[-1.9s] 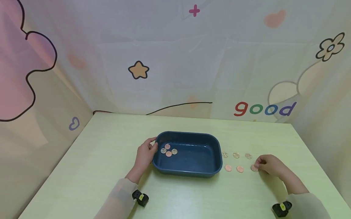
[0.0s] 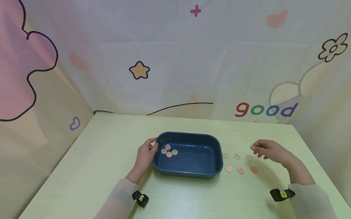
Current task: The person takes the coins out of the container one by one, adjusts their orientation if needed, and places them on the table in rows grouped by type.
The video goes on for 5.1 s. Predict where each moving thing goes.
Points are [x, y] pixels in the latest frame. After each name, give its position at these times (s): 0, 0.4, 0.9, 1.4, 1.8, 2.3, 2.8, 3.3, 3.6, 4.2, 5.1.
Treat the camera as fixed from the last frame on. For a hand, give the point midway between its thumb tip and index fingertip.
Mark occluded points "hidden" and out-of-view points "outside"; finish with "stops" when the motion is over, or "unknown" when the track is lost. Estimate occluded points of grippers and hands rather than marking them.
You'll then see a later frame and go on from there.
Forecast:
gold coin: [175, 152] [175, 152] [175, 152] [175, 152] [175, 152] [175, 152] [175, 152] [176, 156] [175, 150] [181, 141] [213, 141]
right hand: [247, 146] [223, 136] [196, 136] [184, 139] [180, 146] [177, 148] [177, 149] [178, 150] [178, 146] [184, 137] [212, 137]

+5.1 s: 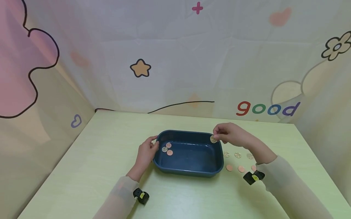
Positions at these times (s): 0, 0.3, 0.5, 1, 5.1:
gold coin: [213, 139] [223, 140] [230, 142] [248, 147] [263, 157]
right hand: [213, 136] [222, 137] [229, 139] [245, 144] [262, 146]

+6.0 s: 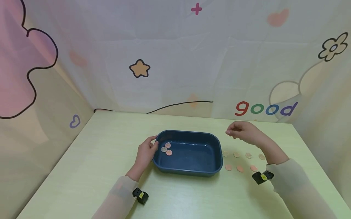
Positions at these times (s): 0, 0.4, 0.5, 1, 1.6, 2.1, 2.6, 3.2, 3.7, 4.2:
copper coin: [169, 153] [169, 153] [169, 153] [169, 153] [169, 153] [169, 153] [169, 152] [171, 153] [171, 143] [180, 134]
right hand: [225, 132] [207, 134] [204, 133] [189, 135] [176, 142] [173, 147] [171, 150] [173, 149] [174, 140] [183, 131]

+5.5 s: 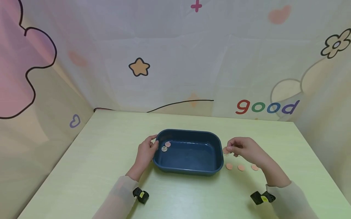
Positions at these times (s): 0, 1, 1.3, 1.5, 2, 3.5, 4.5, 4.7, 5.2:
copper coin: [226, 151] [263, 158] [267, 163] [271, 166] [270, 169] [268, 168] hidden hidden hidden
right hand: [225, 146] [260, 152] [264, 156] [266, 159] [267, 161] [265, 161] [226, 127] [215, 126] [190, 129]

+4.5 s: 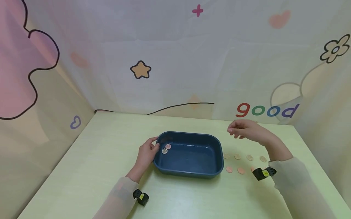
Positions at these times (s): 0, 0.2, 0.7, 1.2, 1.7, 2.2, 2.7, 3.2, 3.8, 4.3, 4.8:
copper coin: [168, 147] [168, 147] [168, 147] [168, 147] [168, 147] [170, 151] [171, 151] [173, 155] [173, 145] [181, 136] [204, 140]
right hand: [226, 130] [216, 129] [190, 131] [177, 140] [173, 144] [173, 147] [173, 149] [175, 150] [176, 141] [184, 134] [205, 136]

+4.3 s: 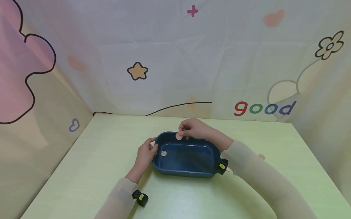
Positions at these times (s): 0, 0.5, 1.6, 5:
copper coin: [179, 136] [202, 139] [247, 150] [280, 168]
right hand: [182, 133] [203, 136] [245, 147] unknown

